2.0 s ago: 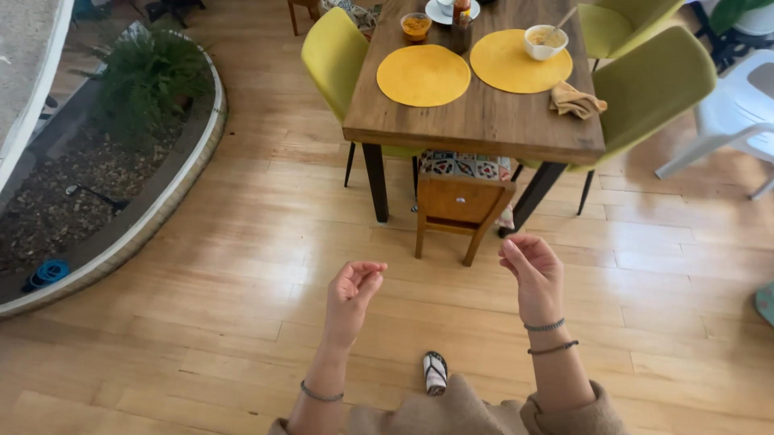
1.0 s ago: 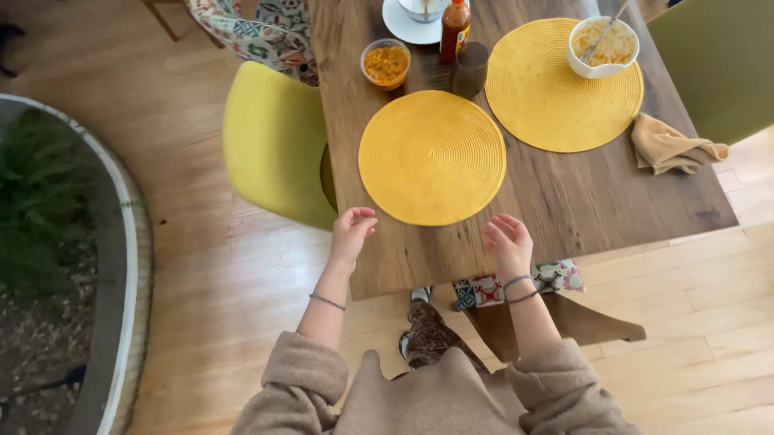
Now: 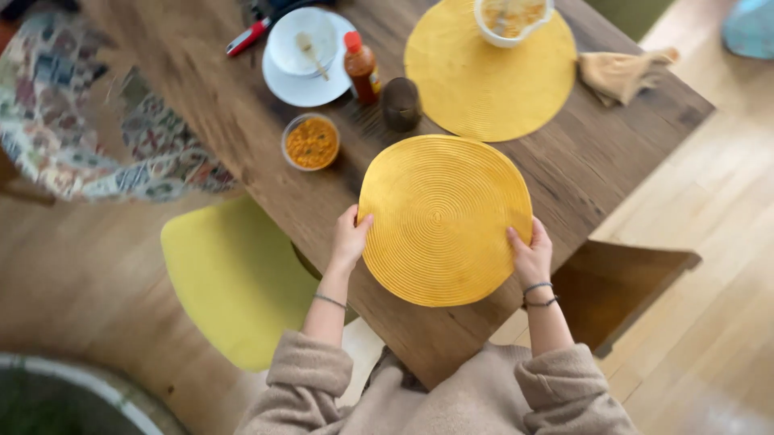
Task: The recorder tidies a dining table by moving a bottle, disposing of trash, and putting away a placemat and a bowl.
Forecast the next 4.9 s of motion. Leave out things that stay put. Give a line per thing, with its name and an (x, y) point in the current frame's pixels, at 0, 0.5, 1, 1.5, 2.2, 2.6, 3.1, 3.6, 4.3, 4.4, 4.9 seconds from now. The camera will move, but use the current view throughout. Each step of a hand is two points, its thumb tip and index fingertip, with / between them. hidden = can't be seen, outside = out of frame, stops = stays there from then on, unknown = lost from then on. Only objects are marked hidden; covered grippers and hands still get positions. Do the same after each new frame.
round yellow woven placemat: (443, 219) (639, 355) outside outside outside outside outside outside outside outside outside
left hand: (372, 217)/(372, 211) (533, 255)/(545, 245) outside outside outside outside outside outside outside outside outside
right hand: (509, 229)/(515, 213) (694, 422)/(707, 410) outside outside outside outside outside outside outside outside outside

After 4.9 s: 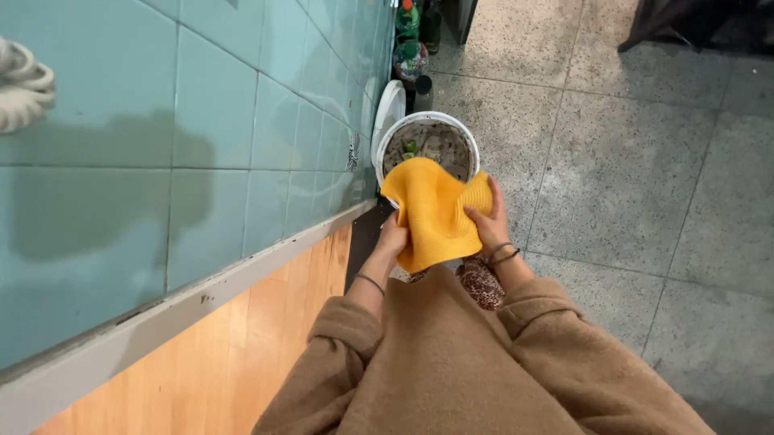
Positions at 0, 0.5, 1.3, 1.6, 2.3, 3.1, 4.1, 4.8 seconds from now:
round yellow woven placemat: (435, 213) (445, 224) (388, 245) (341, 357) outside outside outside outside
left hand: (409, 221)/(409, 207) (404, 208)/(397, 189) (349, 285)/(346, 272) (341, 383)/(331, 372) outside outside outside outside
right hand: (465, 212)/(486, 179) (491, 231)/(495, 201) (455, 186)/(453, 171) (395, 255)/(387, 241) outside outside outside outside

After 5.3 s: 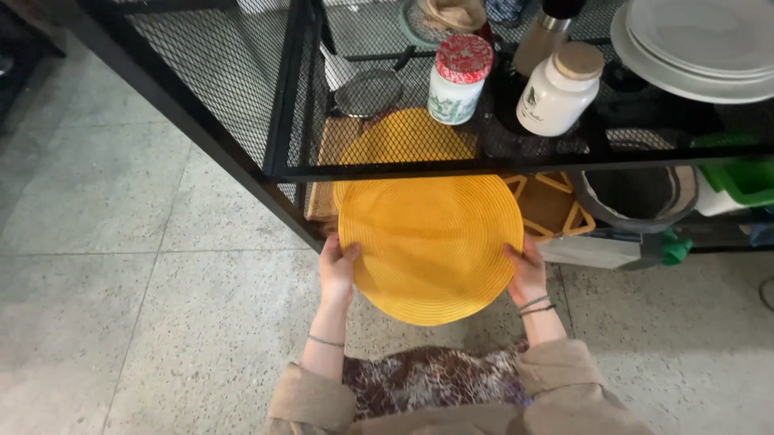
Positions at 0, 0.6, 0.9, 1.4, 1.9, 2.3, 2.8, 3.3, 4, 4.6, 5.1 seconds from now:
round yellow woven placemat: (429, 239) (424, 177) (420, 174) (413, 167) (399, 110) (399, 110) (399, 110) hidden hidden hidden hidden
left hand: (356, 246)/(352, 234) (358, 166)/(351, 161) (360, 173)/(349, 164) (378, 201)/(359, 178) (356, 195)/(349, 183) (183, 232)/(163, 209) unknown
right hand: (505, 246)/(505, 226) (486, 170)/(488, 160) (469, 185)/(483, 173) (451, 215)/(480, 193) (470, 192)/(476, 174) (426, 231)/(426, 212) outside unknown

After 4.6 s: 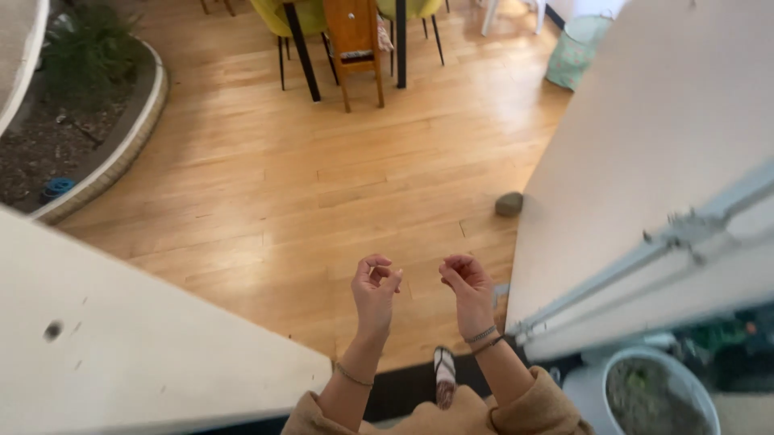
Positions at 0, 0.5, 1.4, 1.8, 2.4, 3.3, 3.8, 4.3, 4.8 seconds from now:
left hand: (401, 272)/(388, 263) (401, 160)/(391, 155) (392, 30)/(391, 30) outside outside outside outside outside outside
right hand: (446, 267)/(449, 261) (445, 149)/(447, 145) (436, 12)/(437, 11) outside outside outside outside outside outside

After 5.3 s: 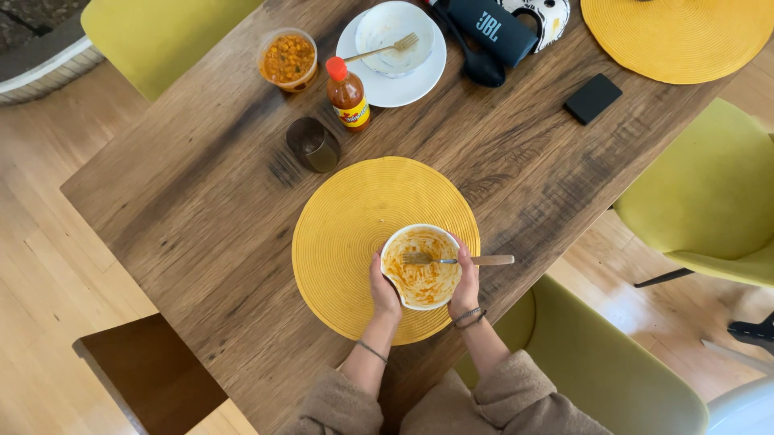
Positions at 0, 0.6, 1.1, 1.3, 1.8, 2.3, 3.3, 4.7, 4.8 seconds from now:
dirty white bowl with a fork in it: (422, 266) (414, 306) outside outside outside outside outside outside outside
left hand: (374, 256)/(391, 241) (352, 294)/(377, 270) outside/(247, 412) outside outside outside outside outside outside
right hand: (463, 249)/(448, 236) (468, 285)/(445, 263) (331, 413)/(302, 390) outside outside outside outside outside outside

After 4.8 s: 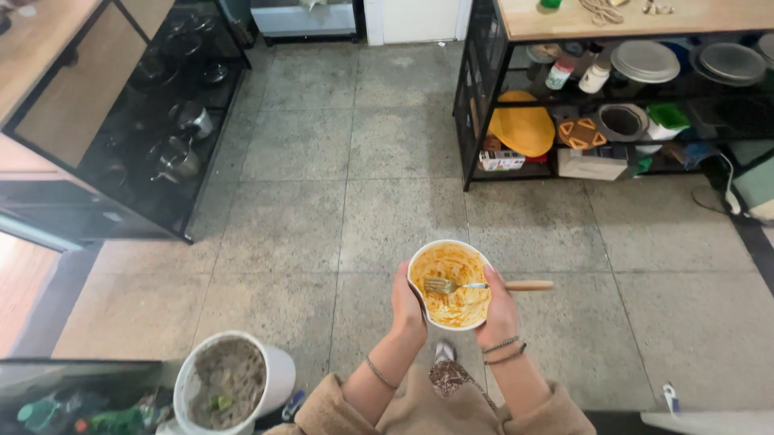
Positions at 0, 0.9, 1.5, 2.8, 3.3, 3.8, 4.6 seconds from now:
dirty white bowl with a fork in it: (451, 284) (452, 60) outside outside outside stops
left hand: (403, 267)/(423, 259) (418, 49)/(432, 50) outside outside outside outside outside
right hand: (488, 270)/(476, 261) (474, 44)/(468, 44) outside outside outside outside outside

